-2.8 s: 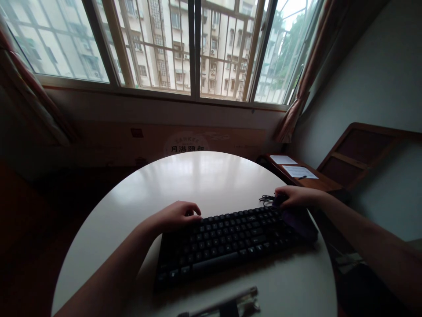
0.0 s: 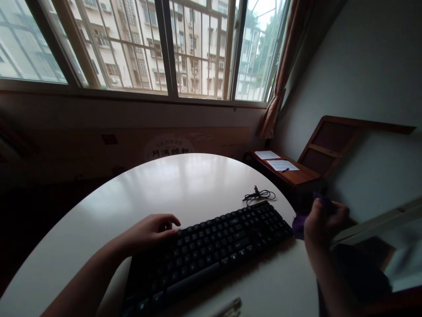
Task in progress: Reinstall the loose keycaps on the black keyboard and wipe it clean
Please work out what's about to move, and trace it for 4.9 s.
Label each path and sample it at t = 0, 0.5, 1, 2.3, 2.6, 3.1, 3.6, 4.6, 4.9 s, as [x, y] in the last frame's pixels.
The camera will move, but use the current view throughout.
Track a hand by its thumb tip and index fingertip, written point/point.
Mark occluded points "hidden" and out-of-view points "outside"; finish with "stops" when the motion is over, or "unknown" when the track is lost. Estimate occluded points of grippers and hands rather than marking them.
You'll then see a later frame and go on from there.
purple cleaning cloth: [307, 220] [279, 208] [267, 209] [275, 207] [279, 203] [265, 207] stops
right hand: [317, 200]/[321, 198] [272, 204]/[274, 209] [262, 213]/[260, 213] [278, 203]/[271, 204] [288, 199]/[283, 202] [266, 208]/[264, 208] [268, 211]/[267, 217] [268, 210]/[264, 212] [267, 212]/[264, 214]

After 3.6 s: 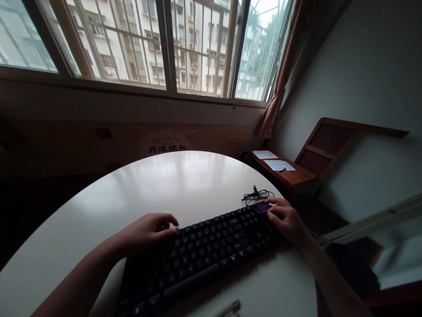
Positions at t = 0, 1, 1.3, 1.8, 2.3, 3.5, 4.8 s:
purple cleaning cloth: [265, 209] [264, 208] [264, 208] [264, 208] [285, 204] [268, 207] [273, 207]
right hand: [268, 212]/[266, 217] [268, 211]/[264, 213] [267, 213]/[263, 214] [267, 211]/[262, 212] [294, 198]/[290, 198] [272, 207]/[268, 205] [279, 203]/[275, 204]

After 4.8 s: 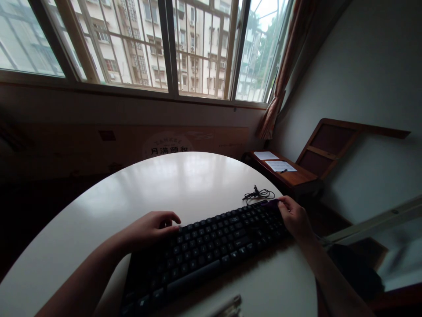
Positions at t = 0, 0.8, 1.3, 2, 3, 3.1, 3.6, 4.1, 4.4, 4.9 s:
purple cleaning cloth: [274, 206] [275, 216] [275, 217] [273, 216] [275, 218] [275, 217] [276, 218] [276, 218] [274, 218] [264, 217]
right hand: [279, 202]/[275, 203] [256, 212]/[254, 212] [259, 214]/[255, 214] [259, 218]/[254, 216] [255, 218]/[250, 215] [255, 219]/[248, 216] [258, 219]/[250, 217] [259, 219]/[252, 218] [256, 220]/[248, 220] [255, 219]/[255, 215]

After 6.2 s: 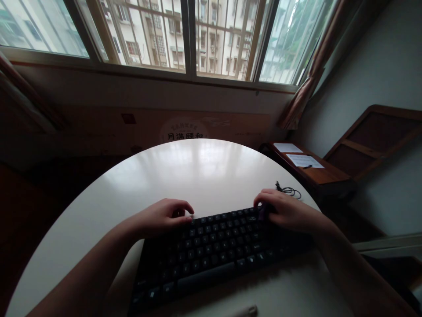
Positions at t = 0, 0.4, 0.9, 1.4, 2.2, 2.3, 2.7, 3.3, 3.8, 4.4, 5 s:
purple cleaning cloth: [265, 214] [263, 212] [263, 215] [255, 220] [254, 220] [260, 218] [250, 219] [246, 223] [244, 220] [242, 224] [248, 219]
right hand: [272, 214]/[256, 210] [272, 211]/[262, 210] [272, 212]/[266, 214] [263, 217]/[257, 219] [262, 216]/[255, 218] [267, 216]/[261, 217] [258, 216]/[252, 217] [253, 220]/[248, 222] [251, 218]/[248, 220] [247, 221]/[238, 224] [246, 219]/[233, 203]

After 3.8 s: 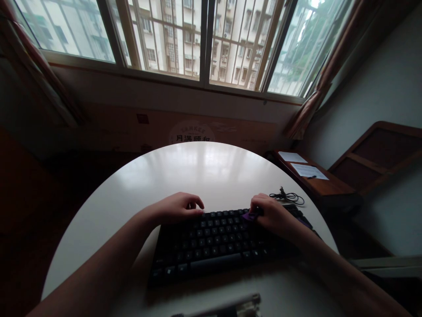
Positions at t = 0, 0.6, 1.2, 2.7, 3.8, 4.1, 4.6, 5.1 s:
purple cleaning cloth: [251, 217] [248, 220] [255, 216] [241, 215] [242, 215] [238, 215] [237, 218] [235, 214]
right hand: [257, 216]/[254, 217] [253, 218]/[245, 220] [253, 216]/[242, 200] [243, 224]/[236, 224] [248, 228]/[236, 226] [245, 216]/[233, 213] [243, 225]/[233, 228] [241, 211]/[232, 212]

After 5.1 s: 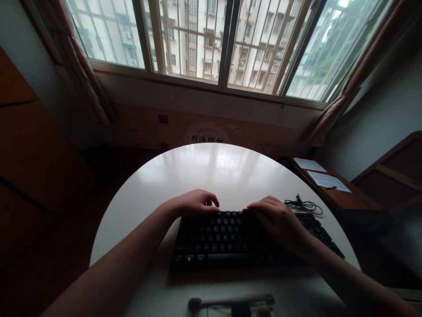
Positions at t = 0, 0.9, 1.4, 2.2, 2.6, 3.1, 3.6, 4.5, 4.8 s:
purple cleaning cloth: [251, 214] [240, 220] [241, 218] [240, 217] [237, 217] [234, 217] [233, 217] [227, 217] [229, 219]
right hand: [256, 212]/[247, 211] [245, 224]/[239, 227] [246, 225]/[238, 227] [244, 225]/[234, 224] [240, 222]/[231, 221] [239, 224]/[229, 223] [239, 225]/[230, 224] [233, 232]/[222, 222] [236, 231]/[224, 230]

